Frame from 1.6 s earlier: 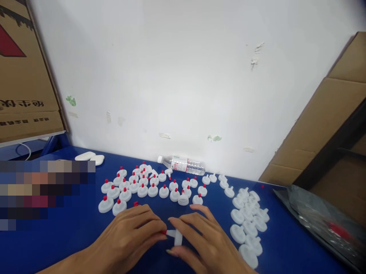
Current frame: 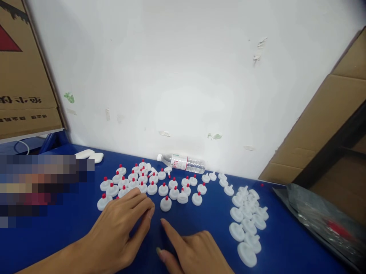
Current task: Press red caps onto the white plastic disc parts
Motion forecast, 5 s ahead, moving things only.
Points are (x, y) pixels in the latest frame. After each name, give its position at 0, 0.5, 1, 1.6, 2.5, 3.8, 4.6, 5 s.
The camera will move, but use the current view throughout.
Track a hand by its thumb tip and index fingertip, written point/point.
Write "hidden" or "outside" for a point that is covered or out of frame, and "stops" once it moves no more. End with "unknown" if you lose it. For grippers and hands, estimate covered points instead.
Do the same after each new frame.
white plastic disc: (229, 191) hidden hidden (217, 186) (176, 231) hidden (177, 232) (177, 231)
small red cap: hidden hidden hidden hidden hidden (162, 234) (180, 224) (181, 225)
left hand: (149, 209)/(151, 224) (141, 203)/(137, 206) (129, 207)/(137, 210) (141, 210)/(155, 216) (156, 229)/(171, 233) (156, 234)/(166, 239) (155, 224)/(169, 230) (156, 232)/(171, 241)
right hand: (158, 256)/(162, 223) (217, 186)/(216, 179) (224, 187)/(220, 184) (217, 189)/(211, 180) (178, 236)/(167, 215) unknown

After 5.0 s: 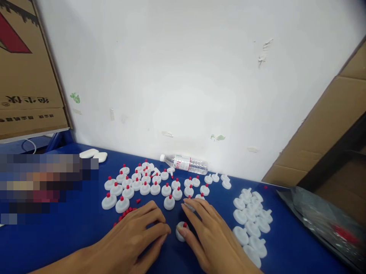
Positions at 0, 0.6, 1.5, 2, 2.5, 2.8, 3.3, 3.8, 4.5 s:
white plastic disc: (181, 231) (184, 225) (184, 226) (184, 226) (181, 215) (182, 203) stops
white plastic disc: (226, 184) (226, 184) (226, 184) (226, 184) (226, 184) (226, 184) hidden hidden (187, 221)
white disc with red cap: hidden hidden (187, 210) (196, 208) stops
small red cap: (185, 225) (187, 219) (187, 220) (187, 220) (184, 209) (184, 197) stops
left hand: (161, 232)/(175, 241) (162, 234)/(174, 244) (162, 236)/(173, 248) (161, 235)/(172, 248) (161, 235)/(173, 247) (161, 232)/(172, 242) (145, 192)/(146, 200) (144, 206)/(142, 214) (158, 217)/(170, 215)
right hand: (182, 229)/(181, 206) (188, 221)/(183, 205) (195, 216)/(182, 205) (206, 219)/(188, 213) (190, 221)/(190, 238) (208, 201)/(208, 215) (225, 187)/(223, 182) (224, 187)/(221, 184) (194, 227)/(183, 221)

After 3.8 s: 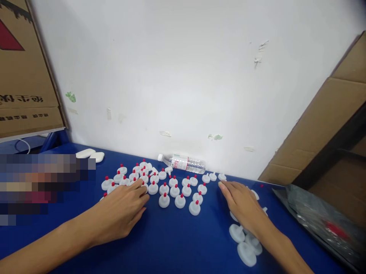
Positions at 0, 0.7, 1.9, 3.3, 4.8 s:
white plastic disc: hidden (184, 220) (179, 237) (182, 225) (180, 228)
small red cap: hidden hidden (165, 237) (172, 218) (182, 221)
left hand: (142, 205)/(140, 214) (156, 216)/(168, 213) (157, 230)/(174, 236) (151, 197)/(158, 203) unknown
right hand: (221, 186)/(219, 183) (191, 225)/(181, 219) (178, 247)/(175, 227) (183, 231)/(172, 211) (209, 181)/(204, 176)

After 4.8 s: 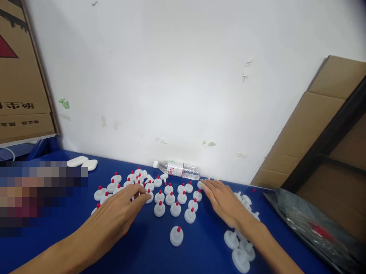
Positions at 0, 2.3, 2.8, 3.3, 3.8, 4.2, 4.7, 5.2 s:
white plastic disc: (201, 185) (168, 234) (161, 222) (167, 221) stops
white plastic disc: (208, 184) (208, 184) (208, 184) (207, 188) (205, 194) (207, 197) (194, 214) (177, 238)
small red cap: hidden (156, 227) (156, 220) (169, 215) stops
right hand: (204, 188)/(200, 182) (167, 238)/(160, 241) (206, 188)/(206, 178) (207, 189)/(202, 181) (205, 200)/(200, 190) (207, 196)/(202, 194) (192, 218)/(187, 198) (175, 248)/(171, 223)

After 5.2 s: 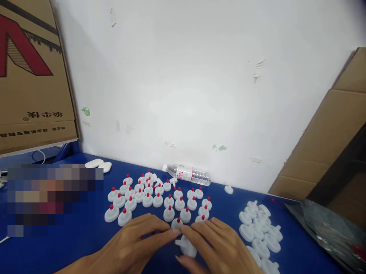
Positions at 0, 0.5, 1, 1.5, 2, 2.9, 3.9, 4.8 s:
white plastic disc: (188, 246) (185, 247) (185, 254) (186, 262) (203, 225) (198, 234) stops
white plastic disc: (229, 190) (229, 190) (229, 190) (229, 190) (229, 190) (229, 190) (224, 199) (223, 196)
small red cap: hidden (171, 245) (169, 256) (170, 265) (194, 225) (200, 227) stops
left hand: (158, 239)/(180, 238) (167, 243)/(179, 245) (158, 255)/(173, 261) (164, 267)/outside (159, 216)/(169, 220) (140, 214)/(137, 225) (144, 215)/(143, 222) (142, 225)/(143, 230)
right hand: (185, 256)/(181, 229) (180, 265)/(178, 232) outside/(178, 242) outside/(174, 247) (198, 226)/(194, 225) (198, 230)/(196, 223) (224, 194)/(217, 193) (220, 196)/(216, 190)

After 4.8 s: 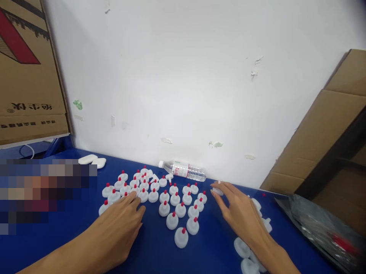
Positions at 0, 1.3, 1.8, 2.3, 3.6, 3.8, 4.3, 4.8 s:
white plastic disc: (217, 191) (177, 232) (174, 242) (173, 242) (172, 217) stops
small red cap: hidden (164, 229) (160, 239) (161, 238) (174, 211) stops
left hand: (137, 219)/(139, 225) (161, 231)/(169, 230) (155, 232)/(165, 240) (159, 236)/(162, 249) (154, 243)/(173, 228) (153, 229)/(163, 232) (143, 199)/(141, 213) (126, 213)/(129, 224)
right hand: (215, 191)/(211, 186) (186, 238)/(178, 246) (184, 247)/(175, 261) (179, 243)/(173, 256) (185, 226)/(180, 208) (201, 206)/(197, 197) (241, 203)/(232, 192) (234, 196)/(229, 192)

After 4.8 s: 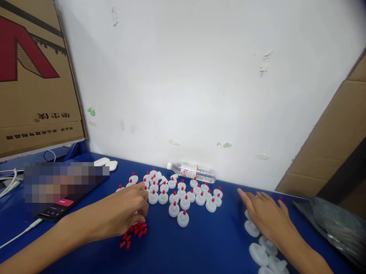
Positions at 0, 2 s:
left hand: (138, 214)/(141, 225) (173, 244)/(178, 246)

